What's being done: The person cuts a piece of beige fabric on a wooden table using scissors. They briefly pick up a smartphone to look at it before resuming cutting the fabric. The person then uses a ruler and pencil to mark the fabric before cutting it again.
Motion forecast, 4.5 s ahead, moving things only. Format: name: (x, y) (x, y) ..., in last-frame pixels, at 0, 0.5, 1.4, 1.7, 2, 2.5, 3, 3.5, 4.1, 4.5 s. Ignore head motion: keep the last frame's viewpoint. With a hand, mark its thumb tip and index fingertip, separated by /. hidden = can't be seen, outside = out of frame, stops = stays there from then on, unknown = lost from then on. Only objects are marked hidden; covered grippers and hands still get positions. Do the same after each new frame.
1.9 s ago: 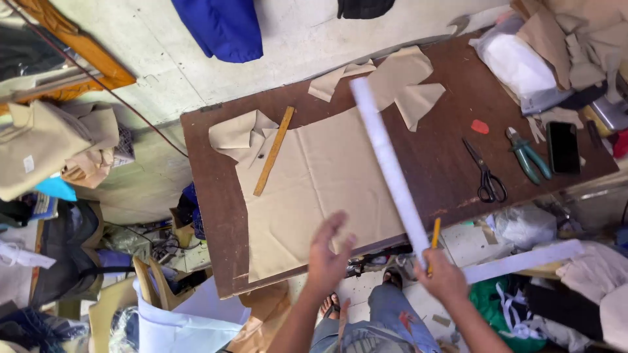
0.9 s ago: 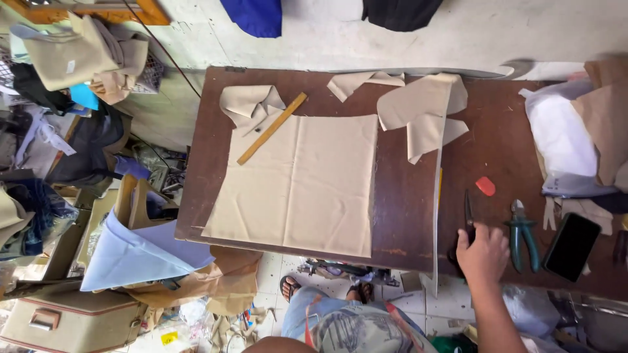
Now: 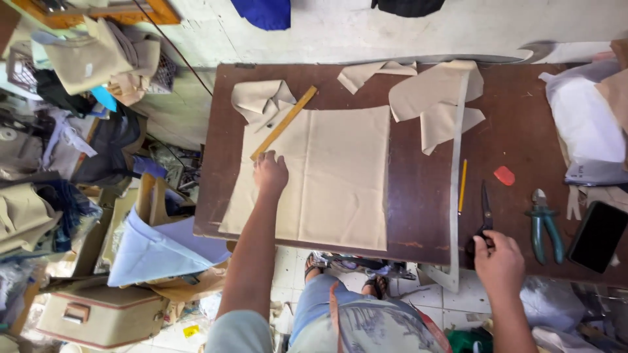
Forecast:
yellow pencil: (462, 186) (462, 186) (462, 186) (462, 186) (462, 186) (463, 185) (389, 127) (375, 133) (501, 147) (501, 147)
black scissors: (486, 224) (485, 225) (421, 271) (412, 260) (414, 216) (410, 216) (410, 216) (410, 216) (410, 216) (412, 223)
wooden ruler: (284, 124) (289, 120) (359, 188) (361, 188) (362, 189) (363, 194) (363, 194) (363, 194) (363, 193) (363, 180)
left hand: (280, 159)/(274, 153) (270, 150)/(270, 149) (362, 221)/(353, 208) (361, 225)/(354, 205) (361, 222)/(353, 204) (360, 191)/(354, 178) (360, 154)/(363, 138) (355, 150)/(364, 133) (373, 178)/(363, 163) (365, 175)/(364, 169)
right hand: (479, 240)/(487, 234) (477, 250)/(493, 244) (402, 285)/(417, 289) (397, 280)/(410, 285) (401, 241)/(418, 242) (460, 187)/(472, 183) (396, 133)/(391, 126) (385, 136)/(380, 132) (417, 215)/(423, 216) (404, 249)/(412, 246)

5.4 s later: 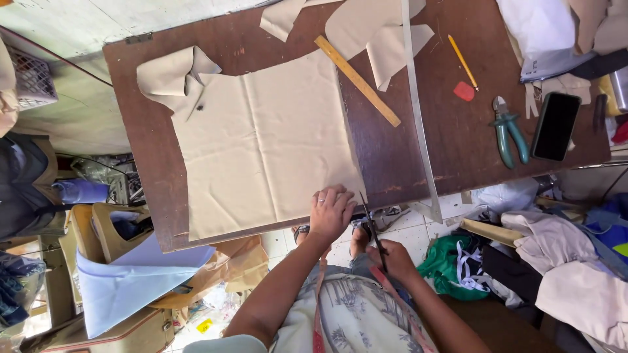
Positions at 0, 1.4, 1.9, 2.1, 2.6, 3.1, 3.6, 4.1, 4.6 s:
black scissors: (374, 231) (368, 228) (364, 218) (362, 208) (359, 195) (357, 182) (355, 173) (352, 157) (349, 139)
right hand: (367, 248)/(379, 259) (358, 240)/(370, 258) (353, 229)/(361, 245) (352, 217)/(359, 234) (347, 201)/(356, 220) (344, 187)/(352, 205) (341, 174)/(350, 192) (340, 161)/(348, 179) (336, 145)/(351, 162)

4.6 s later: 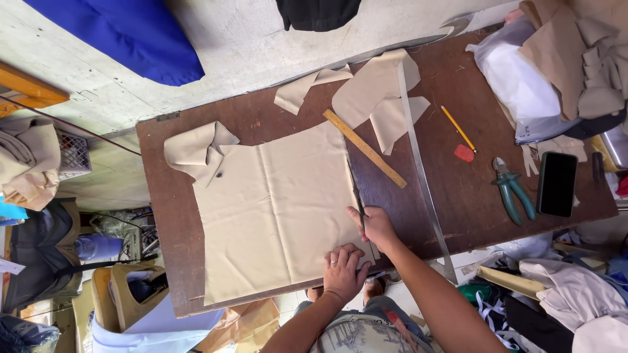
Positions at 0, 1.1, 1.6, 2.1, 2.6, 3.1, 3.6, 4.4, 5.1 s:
black scissors: (359, 204) (359, 210) (357, 206) (357, 205) (354, 196) (351, 180) (348, 172) (356, 180) (386, 210)
left hand: (368, 263)/(361, 254) (345, 245)/(343, 242) (348, 180)/(340, 154) (348, 181)/(341, 154) (348, 180)/(340, 153) (345, 182)/(340, 152) (344, 183)/(338, 152) (347, 183)/(340, 153) (310, 233)/(294, 215)
right hand: (347, 208)/(362, 225) (350, 216)/(358, 235) (347, 213)/(355, 234) (347, 214)/(356, 232) (343, 203)/(354, 221) (339, 190)/(351, 210) (340, 183)/(347, 199) (351, 192)/(359, 207) (508, 179)/(530, 186)

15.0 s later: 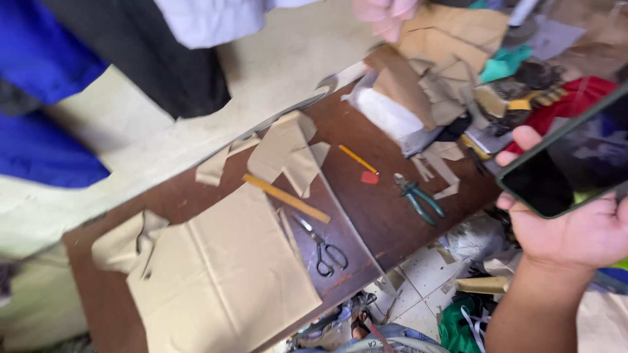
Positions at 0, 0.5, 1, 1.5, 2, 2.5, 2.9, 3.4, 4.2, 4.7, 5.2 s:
black scissors: (322, 246) (322, 246) (322, 246) (322, 242) (328, 278) outside outside outside outside (250, 351) (243, 340)
black smartphone: (574, 157) (473, 182) (449, 182) (446, 193) stops
right hand: outside/(584, 125) (496, 173)/(467, 168) (461, 176)/(469, 177) (330, 268)/(335, 256) (325, 318)/(329, 310) outside outside outside outside outside outside

